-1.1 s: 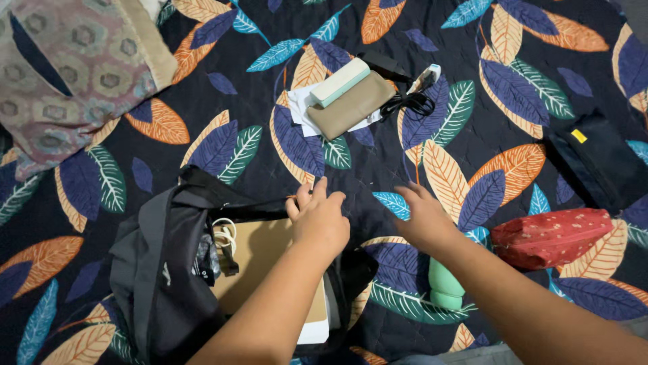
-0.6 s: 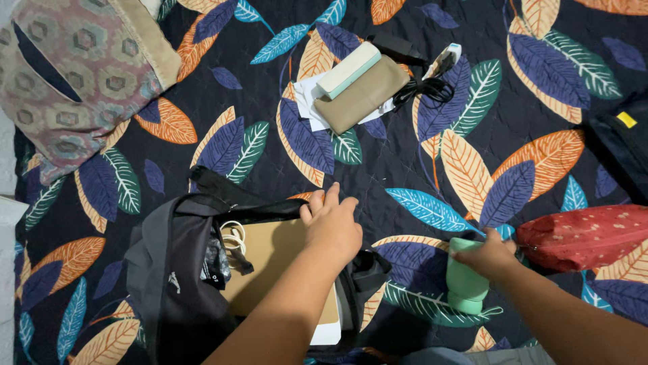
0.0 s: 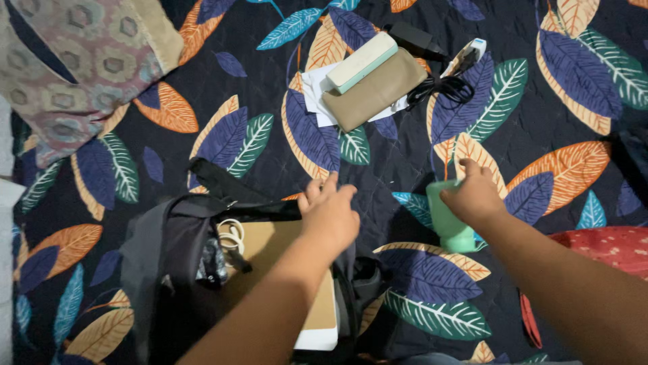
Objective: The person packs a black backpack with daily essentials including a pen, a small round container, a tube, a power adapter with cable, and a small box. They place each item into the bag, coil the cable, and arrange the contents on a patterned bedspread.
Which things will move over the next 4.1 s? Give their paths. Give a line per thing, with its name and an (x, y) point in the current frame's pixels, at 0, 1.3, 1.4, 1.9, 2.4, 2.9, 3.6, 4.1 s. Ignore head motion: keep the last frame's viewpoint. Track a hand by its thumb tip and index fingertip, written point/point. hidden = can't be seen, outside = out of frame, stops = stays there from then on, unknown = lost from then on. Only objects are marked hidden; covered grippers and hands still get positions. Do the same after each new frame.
mint green bottle: (451, 216) (430, 202) stops
white and mint rectangular box: (362, 62) (362, 45) (363, 46) (358, 45) (403, 100) (366, 167) (239, 217) (221, 216)
black backpack: (233, 274) (233, 274) (233, 274) (233, 274) (233, 274) (233, 274) (233, 274) (196, 268)
left hand: (352, 215)/(353, 191) (346, 86)/(328, 56) (345, 88)/(328, 66) (359, 72)/(337, 76) (362, 139)/(368, 106) (316, 184)/(301, 134) (177, 229)/(117, 174) (128, 229)/(106, 175)
right hand: (444, 193)/(465, 161) (443, 151)/(447, 119) (437, 149)/(439, 115) (418, 160)/(418, 134) (473, 65)/(451, 78) (403, 144)/(400, 144) (272, 191)/(272, 190) (253, 193)/(245, 201)

